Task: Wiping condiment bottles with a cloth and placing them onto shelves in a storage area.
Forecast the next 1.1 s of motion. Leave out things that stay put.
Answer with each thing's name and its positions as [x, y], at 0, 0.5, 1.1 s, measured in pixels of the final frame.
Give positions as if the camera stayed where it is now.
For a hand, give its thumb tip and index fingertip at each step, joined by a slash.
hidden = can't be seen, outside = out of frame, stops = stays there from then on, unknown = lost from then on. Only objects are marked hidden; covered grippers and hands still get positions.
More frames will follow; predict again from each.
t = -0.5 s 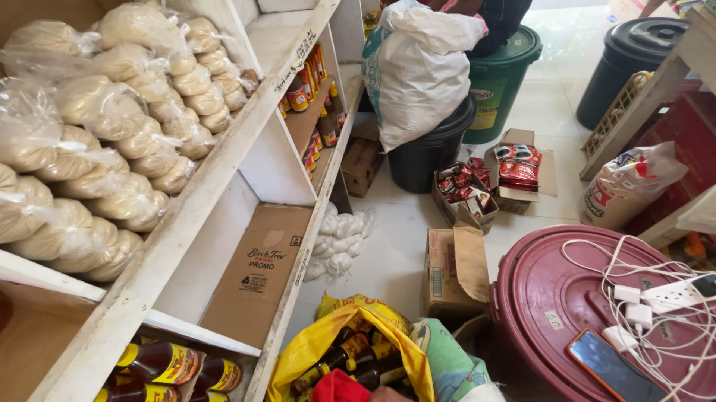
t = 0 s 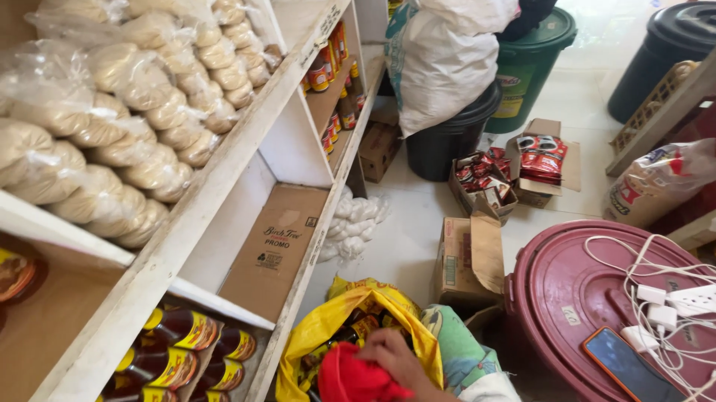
red cloth: [352, 377] outside [377, 394]
brown condiment bottle: hidden [349, 366] [334, 366]
right hand: [370, 372]/[364, 357] outside outside/[366, 366]

